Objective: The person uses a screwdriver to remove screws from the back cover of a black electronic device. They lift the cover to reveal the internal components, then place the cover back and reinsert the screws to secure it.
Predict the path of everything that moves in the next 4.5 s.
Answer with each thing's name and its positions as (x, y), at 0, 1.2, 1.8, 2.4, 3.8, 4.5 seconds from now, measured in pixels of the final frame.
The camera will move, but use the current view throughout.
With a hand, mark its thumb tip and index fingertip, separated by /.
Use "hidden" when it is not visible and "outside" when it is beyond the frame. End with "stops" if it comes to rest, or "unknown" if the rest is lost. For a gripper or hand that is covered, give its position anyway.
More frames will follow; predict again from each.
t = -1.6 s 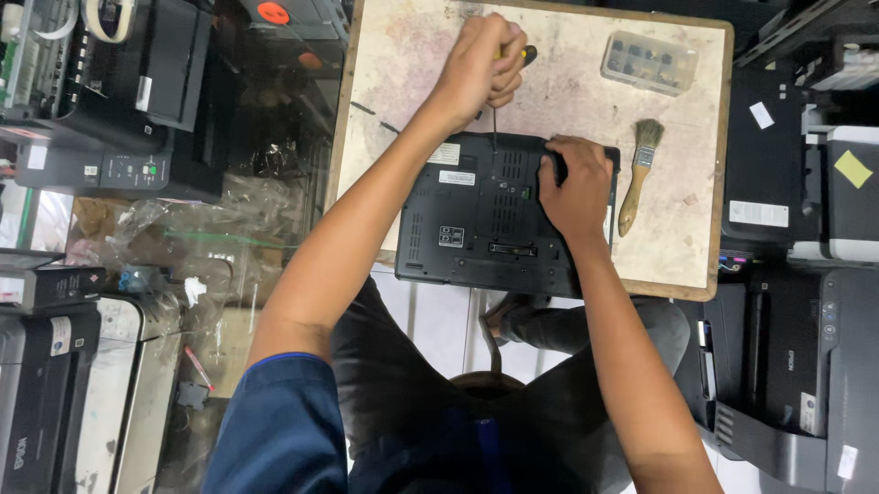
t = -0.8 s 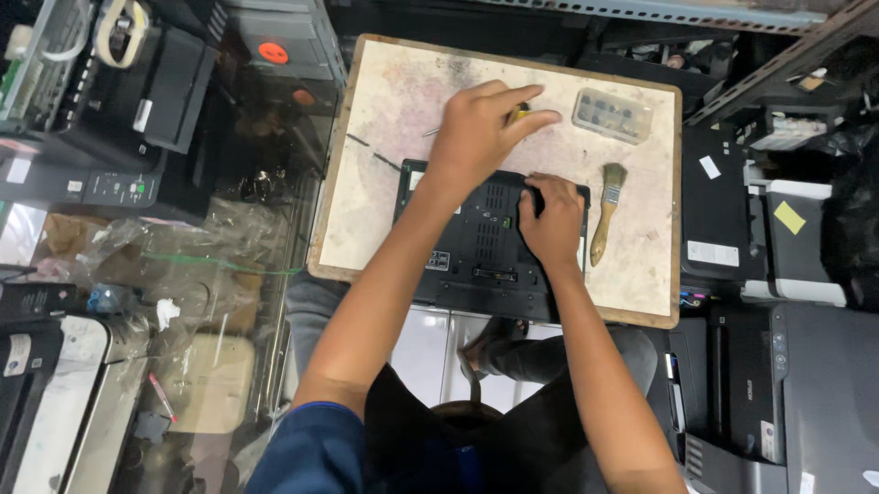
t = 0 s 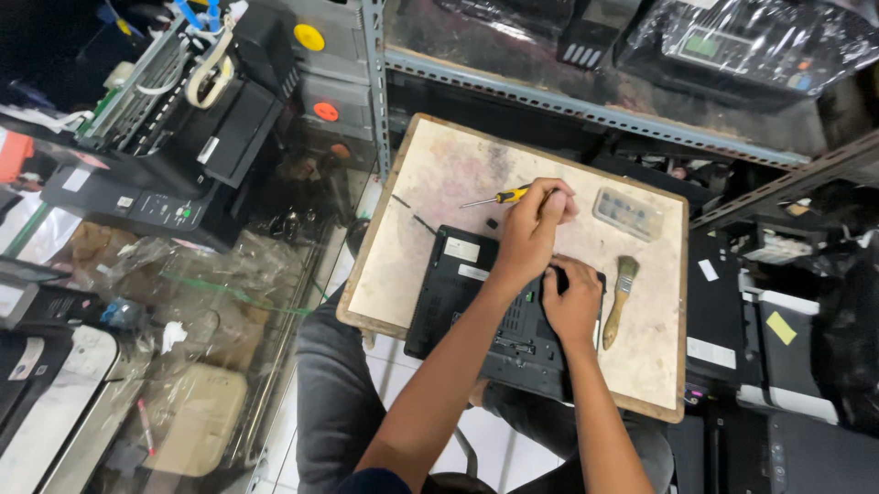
thin yellow-handled screwdriver: hidden hidden (528, 206) hidden (547, 223) (554, 213)
left hand: (559, 193)/(570, 196) (533, 193)/(546, 190) (554, 179)/(546, 183) (577, 202)/(581, 204) (564, 233)/(544, 242) (545, 228)/(552, 237)
right hand: (549, 271)/(549, 263) (556, 272)/(554, 262) (554, 269)/(553, 261) (555, 270)/(552, 261) (558, 199)/(570, 178) (566, 217)/(553, 215)

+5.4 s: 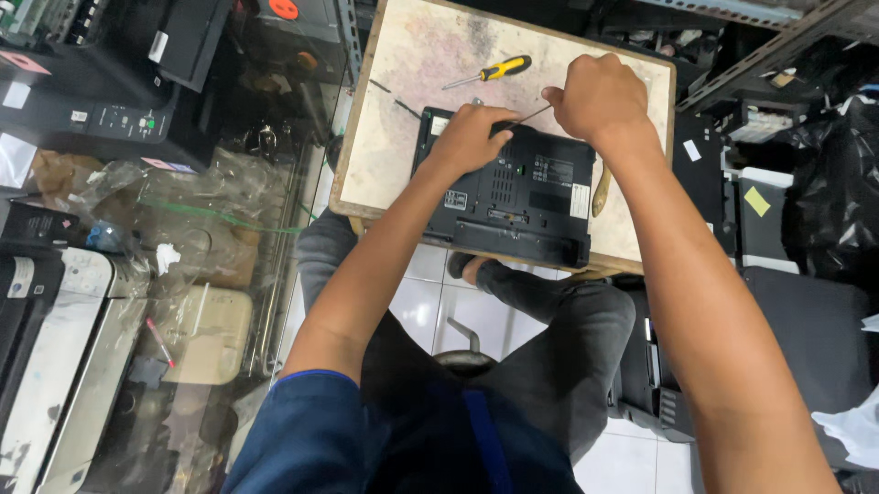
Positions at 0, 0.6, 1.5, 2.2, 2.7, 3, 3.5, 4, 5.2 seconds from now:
thin yellow-handled screwdriver: (547, 108) (614, 104) (569, 147) stops
left hand: (510, 132)/(521, 116) (516, 231)/(516, 182) (479, 117)/(484, 101) (512, 140)/(530, 113) (512, 179)/(525, 150) (513, 181)/(525, 150) (509, 169)/(523, 158) (510, 168)/(516, 153) (507, 157)/(514, 148)
right hand: (547, 90)/(582, 87) (602, 118)/(613, 106) (578, 154)/(578, 147) stops

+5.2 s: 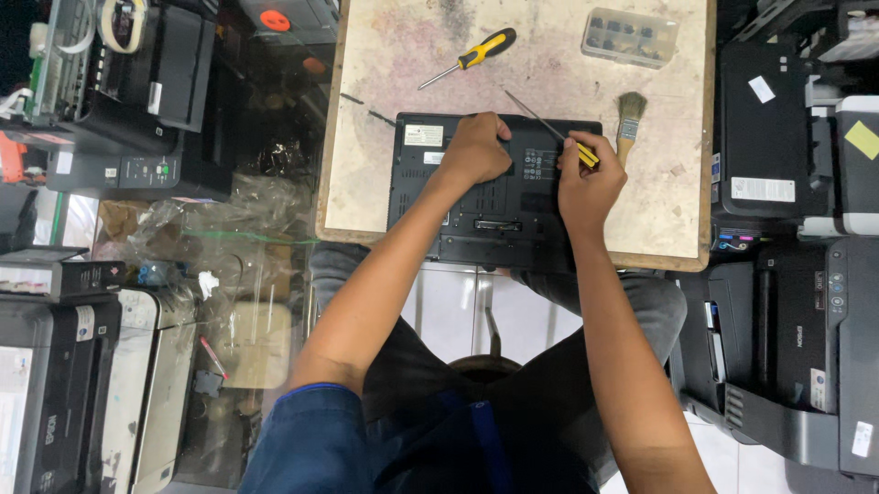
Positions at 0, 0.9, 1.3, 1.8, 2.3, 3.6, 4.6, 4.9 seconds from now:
thin yellow-handled screwdriver: (563, 137) (531, 139) (521, 146) (523, 145) (515, 141) (522, 138) (550, 140) (503, 161)
left hand: (496, 153)/(505, 141) (505, 145)/(491, 126) (505, 152)/(495, 128) (512, 154)/(479, 118) (528, 158)/(474, 120) (483, 161)/(482, 156) (436, 365)/(499, 371) (393, 349)/(429, 310)
right hand: (573, 138)/(569, 133) (541, 152)/(525, 145) (517, 178)/(515, 153) (512, 174)/(517, 157) (517, 171)/(518, 157) (518, 175)/(510, 155) (549, 153)/(543, 137) (500, 172)/(496, 158)

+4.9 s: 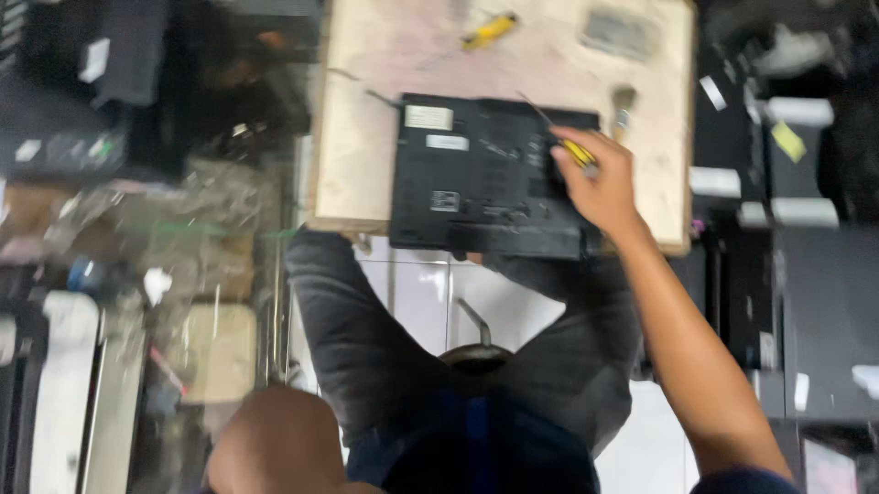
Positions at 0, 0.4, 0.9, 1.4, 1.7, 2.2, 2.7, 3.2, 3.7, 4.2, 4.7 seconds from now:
thin yellow-handled screwdriver: (560, 137) (670, 120) (592, 109) (593, 102) (607, 99) (663, 100) (653, 195) (658, 195) (675, 184) (726, 139) (606, 163)
black laptop back cover: (496, 176) (496, 176) (496, 176) (496, 176) (496, 176) (496, 176) (535, 160) (537, 165) (543, 162) (558, 144) (556, 121)
left hand: (522, 333)/(558, 292) (543, 166)/(549, 164) (540, 174)/(538, 130) (540, 174)/(536, 134) (534, 165)/(533, 131) (526, 162)/(530, 132) (475, 140)/(450, 95) (468, 133)/(437, 91) (473, 133)/(443, 91) (513, 192)/(552, 145) (500, 171)/(534, 112)
right hand: (556, 149)/(553, 133) (680, 110)/(668, 110) (587, 94)/(597, 105) (588, 86)/(600, 98) (603, 83)/(608, 99) (665, 80)/(660, 98) (635, 156)/(649, 191) (640, 162)/(640, 186) (657, 151)/(653, 176) (708, 92)/(706, 115) (591, 160)/(595, 165)

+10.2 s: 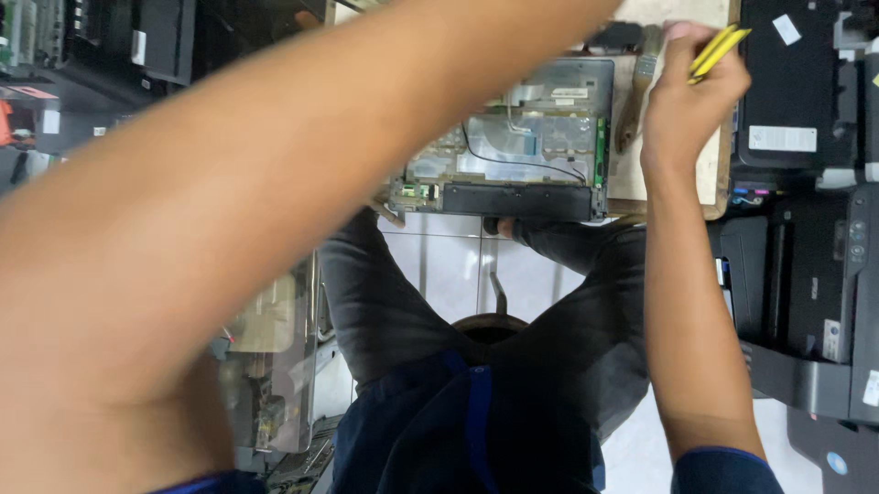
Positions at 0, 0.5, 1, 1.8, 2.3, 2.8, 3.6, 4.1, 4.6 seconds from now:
thin yellow-handled screwdriver: (707, 62) (518, 83) (623, 64) (656, 129) (623, 133) (628, 151) (633, 145) stops
black laptop back cover: hidden outside outside (480, 139) (481, 139) (494, 119) (502, 130) stops
right hand: (663, 32)/(649, 47) (487, 88)/(489, 80) (590, 37)/(591, 40) (637, 119)/(630, 125) (586, 124)/(597, 139) (595, 101)/(624, 130) (601, 99)/(623, 129) stops

